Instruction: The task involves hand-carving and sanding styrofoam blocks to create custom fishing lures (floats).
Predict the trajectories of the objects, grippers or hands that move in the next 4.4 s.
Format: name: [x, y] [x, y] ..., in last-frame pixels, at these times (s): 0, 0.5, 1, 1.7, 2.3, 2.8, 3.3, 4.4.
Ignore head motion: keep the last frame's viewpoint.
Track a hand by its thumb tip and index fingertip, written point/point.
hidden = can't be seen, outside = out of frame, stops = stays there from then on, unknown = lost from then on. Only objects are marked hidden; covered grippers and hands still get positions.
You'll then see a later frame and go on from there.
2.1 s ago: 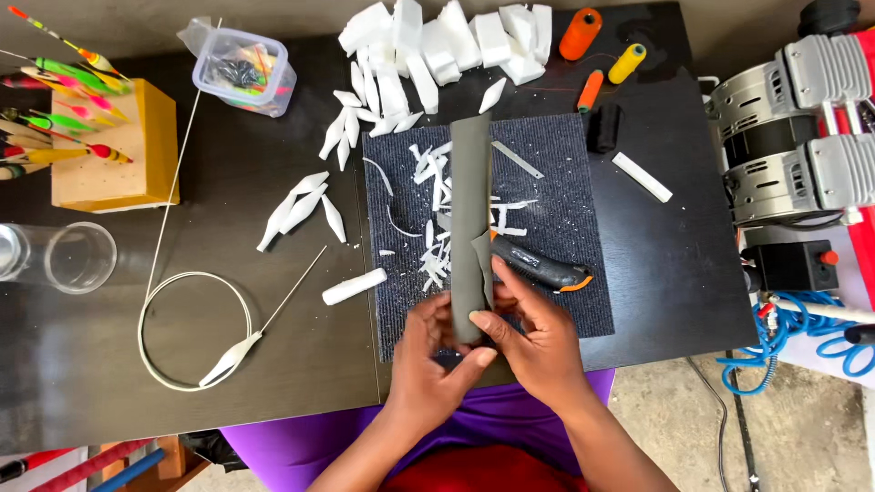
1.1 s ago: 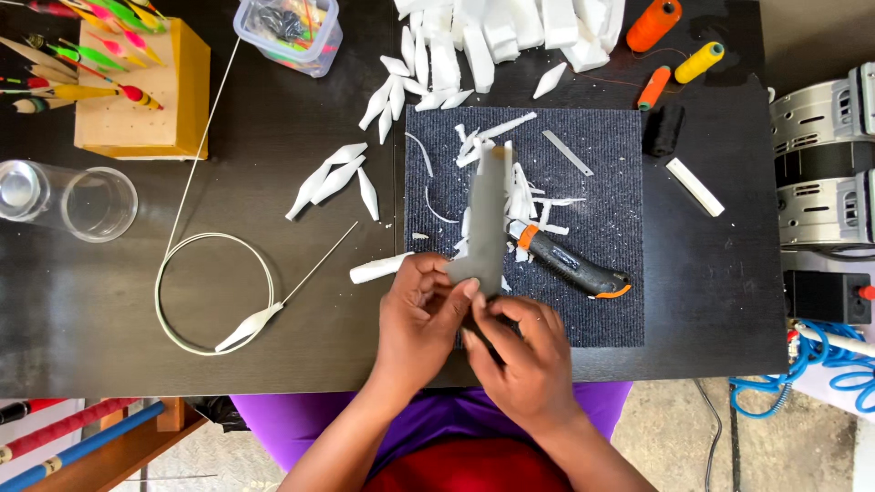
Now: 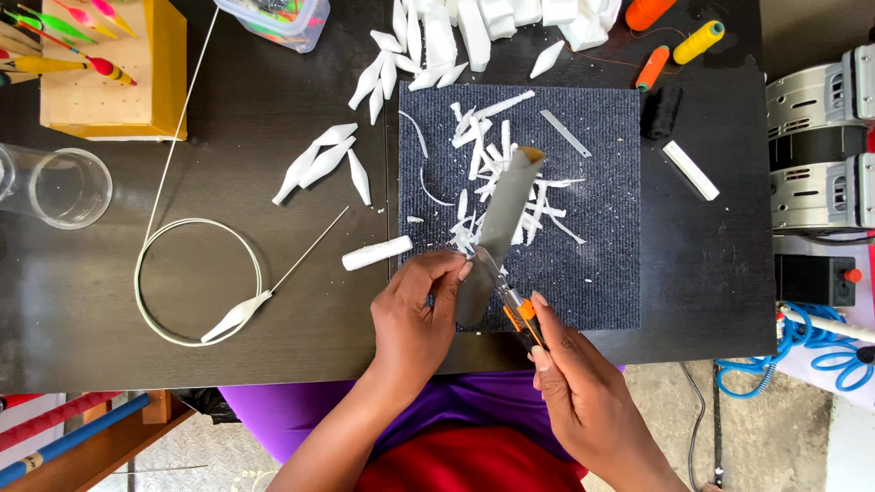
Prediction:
rolled gray sandpaper sheet: [500, 232] [517, 244] [526, 251] [535, 262] [491, 233] [433, 251] [431, 262] [435, 263]
black and orange utility knife: [524, 320] [528, 343] [521, 346] [517, 359] [510, 347] [484, 347] stops
left hand: [461, 271]/[457, 262] [461, 283]/[475, 281] [468, 283]/[470, 275] [476, 291]/[478, 283] [448, 283]/[442, 276] [424, 306]/[424, 295] [430, 294]/[431, 288] [436, 301]/[432, 301]
right hand: [543, 362]/[540, 300] [541, 397]/[552, 325] [535, 396]/[542, 328] [525, 405]/[540, 342] [524, 393]/[531, 329] [501, 393]/[493, 324] [491, 398]/[488, 336] [503, 389]/[493, 329]

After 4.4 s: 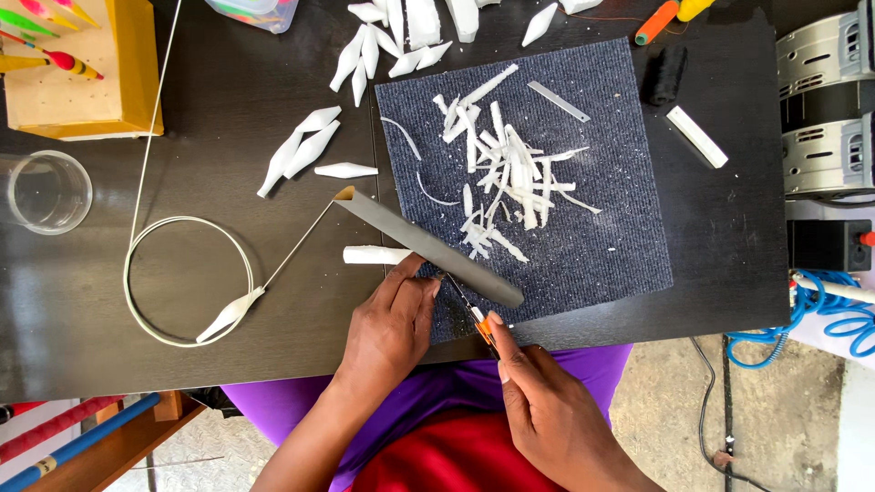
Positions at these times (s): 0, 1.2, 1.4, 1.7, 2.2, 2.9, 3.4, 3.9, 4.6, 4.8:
rolled gray sandpaper sheet: [429, 249] [449, 244] [451, 246] [455, 231] [451, 231] [450, 230] [568, 155] [572, 144] stops
black and orange utility knife: [489, 336] [487, 331] [483, 318] [483, 328] [687, 204] [676, 197] stops
rough white foam cylinder: [377, 256] [377, 256] [377, 256] [377, 256] [393, 261] [402, 280] [432, 270] [457, 258] [434, 233] [429, 228]
small sandpaper scrap: hidden hidden hidden hidden hidden [402, 248] [462, 253] [486, 251] [451, 239] [446, 232]
left hand: [432, 289]/[428, 289] [438, 282]/[439, 281] [443, 288]/[446, 287] [426, 268]/[426, 267] [367, 275]/[385, 248] [426, 285]/[404, 267] [416, 263]/[454, 257] [452, 270]/[461, 251] [436, 264]/[429, 246] [436, 264]/[425, 242]
right hand: [506, 375]/[492, 314] [499, 369]/[492, 309] [496, 358]/[489, 301] [496, 367]/[488, 308] [656, 243]/[682, 204] [471, 302]/[485, 246] [567, 223]/[581, 186] [491, 270]/[495, 257] [458, 265]/[447, 248] [459, 256]/[448, 240]

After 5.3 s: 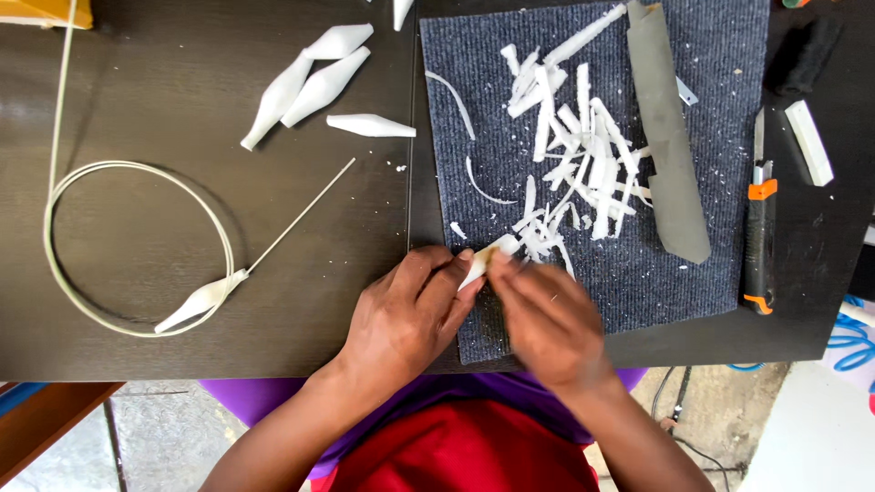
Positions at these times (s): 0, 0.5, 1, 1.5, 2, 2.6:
small sandpaper scrap: [489, 256] [511, 235] [508, 246] [484, 264] hidden hidden
right hand: [505, 271]/[494, 264] [510, 271]/[500, 267] [510, 270]/[513, 247] [497, 264]/[516, 317] [504, 273]/[500, 250] [501, 269]/[499, 245]

